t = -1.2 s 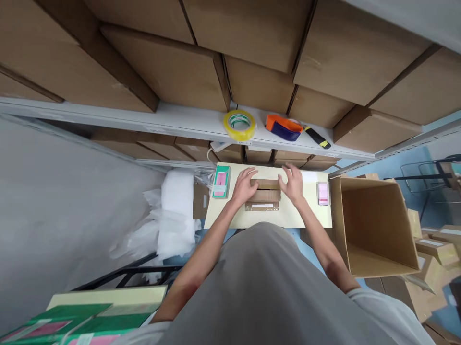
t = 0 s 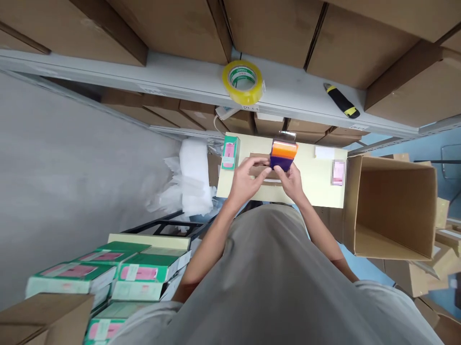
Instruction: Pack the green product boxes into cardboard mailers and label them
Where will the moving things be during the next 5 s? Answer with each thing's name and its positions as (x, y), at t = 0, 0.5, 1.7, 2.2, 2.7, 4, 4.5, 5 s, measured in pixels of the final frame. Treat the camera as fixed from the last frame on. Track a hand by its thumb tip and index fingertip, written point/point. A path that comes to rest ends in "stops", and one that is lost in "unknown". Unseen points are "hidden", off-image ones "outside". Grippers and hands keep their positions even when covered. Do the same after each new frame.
small brown cardboard mailer box: (264, 169) (264, 169) (264, 169) (264, 169) hidden (309, 152) (326, 151) (328, 157)
orange and blue tape dispenser: (283, 154) (278, 168) (279, 169) (285, 168) (280, 168) (327, 170) (317, 170) (311, 172)
left hand: (268, 165)/(266, 159) (266, 168)/(262, 162) (235, 164)/(234, 165) (245, 161)/(245, 162) unknown
right hand: (275, 165)/(270, 159) (277, 180)/(278, 175) (276, 175)/(289, 177) (281, 173)/(294, 176) (276, 173)/(287, 175) (320, 172)/(329, 179) (309, 176)/(319, 176) (305, 178)/(305, 176)

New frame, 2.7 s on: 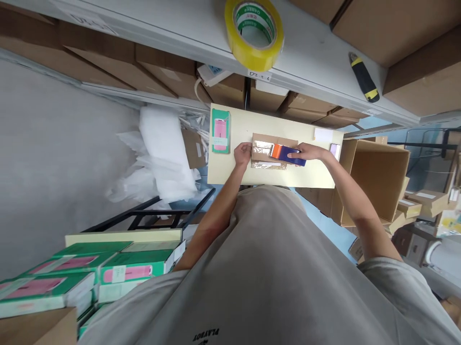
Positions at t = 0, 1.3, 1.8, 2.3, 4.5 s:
small brown cardboard mailer box: hidden (354, 148) (365, 146) (369, 152) (298, 166)
orange and blue tape dispenser: (287, 153) (329, 157) (315, 156) (306, 156) (316, 163)
right hand: (283, 159)/(291, 161) (326, 159)/(330, 165) (310, 161)/(318, 161) (304, 162)/(303, 160) (297, 149)/(292, 151)

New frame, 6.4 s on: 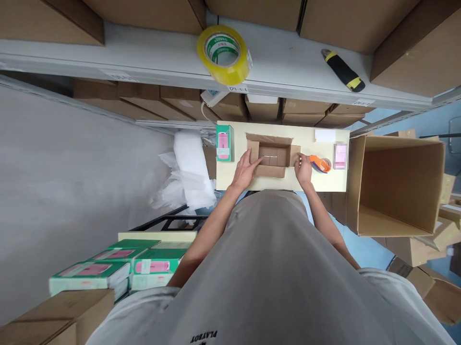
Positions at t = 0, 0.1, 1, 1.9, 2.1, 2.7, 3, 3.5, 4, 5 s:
small brown cardboard mailer box: (272, 156) (271, 155) (273, 164) (156, 327) outside outside outside stops
left hand: (257, 168)/(261, 159) (259, 169)/(262, 159) (255, 174)/(247, 162) (174, 328)/(154, 331) outside outside outside outside outside outside

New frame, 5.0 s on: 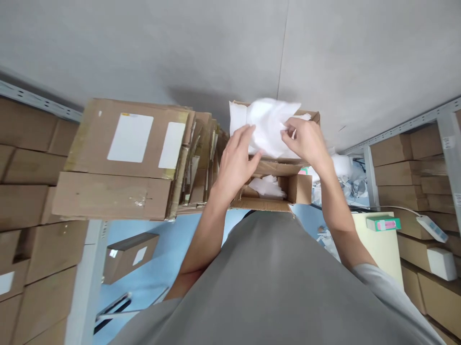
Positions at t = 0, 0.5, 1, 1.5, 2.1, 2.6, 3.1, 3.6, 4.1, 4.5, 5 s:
small brown cardboard mailer box: (270, 188) (270, 188) (270, 188) (270, 188) (256, 188) (258, 183) (298, 213) (388, 268) (397, 273) (389, 268) (387, 266)
large white foam sheet: (272, 127) (303, 105) (269, 191) (258, 188) (253, 181) (253, 182) (289, 209) (379, 264) (391, 269) (384, 263) (381, 261)
left hand: (263, 150)/(261, 129) (277, 147)/(262, 108) (253, 183)/(263, 179) (246, 188)/(255, 178) (235, 182)/(243, 170) (223, 184)/(220, 166) (260, 204)/(266, 185) (361, 243)/(366, 234) (385, 248)/(388, 245) (377, 242)/(381, 241) (377, 230)/(379, 221)
right hand: (279, 131)/(280, 134) (314, 145)/(309, 148) (276, 185)/(276, 167) (270, 179)/(267, 178) (262, 192)/(263, 196) (299, 190)/(303, 188) (329, 225)/(327, 224) (406, 296)/(393, 291) (404, 302)/(397, 300) (399, 299)/(392, 298) (399, 298)/(394, 296)

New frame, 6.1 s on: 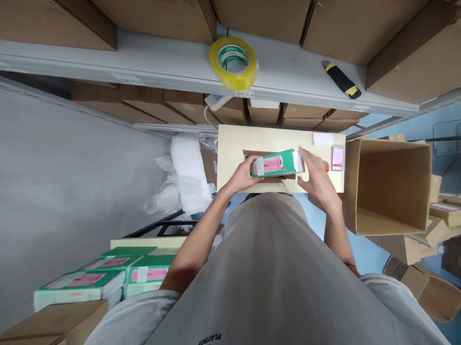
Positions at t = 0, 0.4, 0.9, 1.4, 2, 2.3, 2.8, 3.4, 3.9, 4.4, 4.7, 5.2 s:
small brown cardboard mailer box: (268, 168) (268, 168) (268, 168) (268, 168) (268, 167) (266, 169) (205, 234) outside outside outside stops
green and pink product box: (277, 164) (264, 167) (269, 166) (268, 169) (266, 169) (265, 170) (213, 226) outside outside outside stops
left hand: (262, 178)/(263, 160) (244, 175)/(253, 162) (251, 173)/(259, 161) (250, 169)/(255, 159) (239, 166)/(238, 168) (237, 173)/(238, 174) (183, 245)/(187, 244) outside outside outside outside outside
right hand: (297, 175)/(298, 145) (279, 175)/(275, 159) (284, 172)/(281, 160) (284, 170)/(282, 161) (295, 168)/(296, 170) (293, 166)/(292, 169) (246, 195)/(253, 195) outside outside outside outside outside

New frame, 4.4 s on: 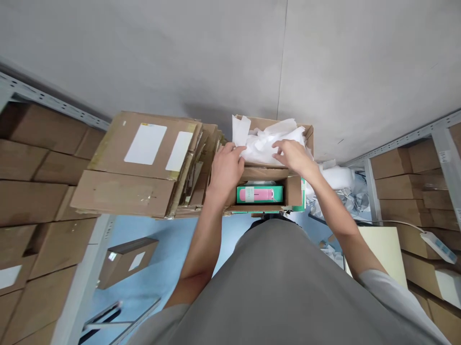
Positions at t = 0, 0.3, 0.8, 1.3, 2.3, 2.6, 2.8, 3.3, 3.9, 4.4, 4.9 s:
white foam sheet: (263, 147) (259, 149) (270, 142) (276, 154) (257, 190) (266, 193) (266, 193) (266, 193) hidden hidden hidden
white foam sheet: hidden hidden hidden hidden (282, 129) (282, 129) (281, 128) (277, 135) (266, 187) (264, 194) (269, 195)
left hand: (240, 158)/(247, 149) (240, 155)/(249, 146) (247, 154)/(254, 139) (267, 160)/(269, 147) (247, 180)/(253, 176) (260, 167)/(266, 163) (269, 164)/(275, 158) (271, 165)/(259, 134) (261, 194)/(267, 192) (260, 194)/(265, 186) (265, 182)/(270, 175)
right hand: (274, 155)/(271, 148) (269, 154)/(265, 154) (287, 136)/(286, 137) (296, 143)/(296, 146) (273, 193)/(274, 196) (294, 143)/(290, 140) (287, 125)/(285, 119) (282, 139)/(284, 146) (270, 195)/(261, 182) (266, 198)/(259, 195) (267, 136)/(266, 134)

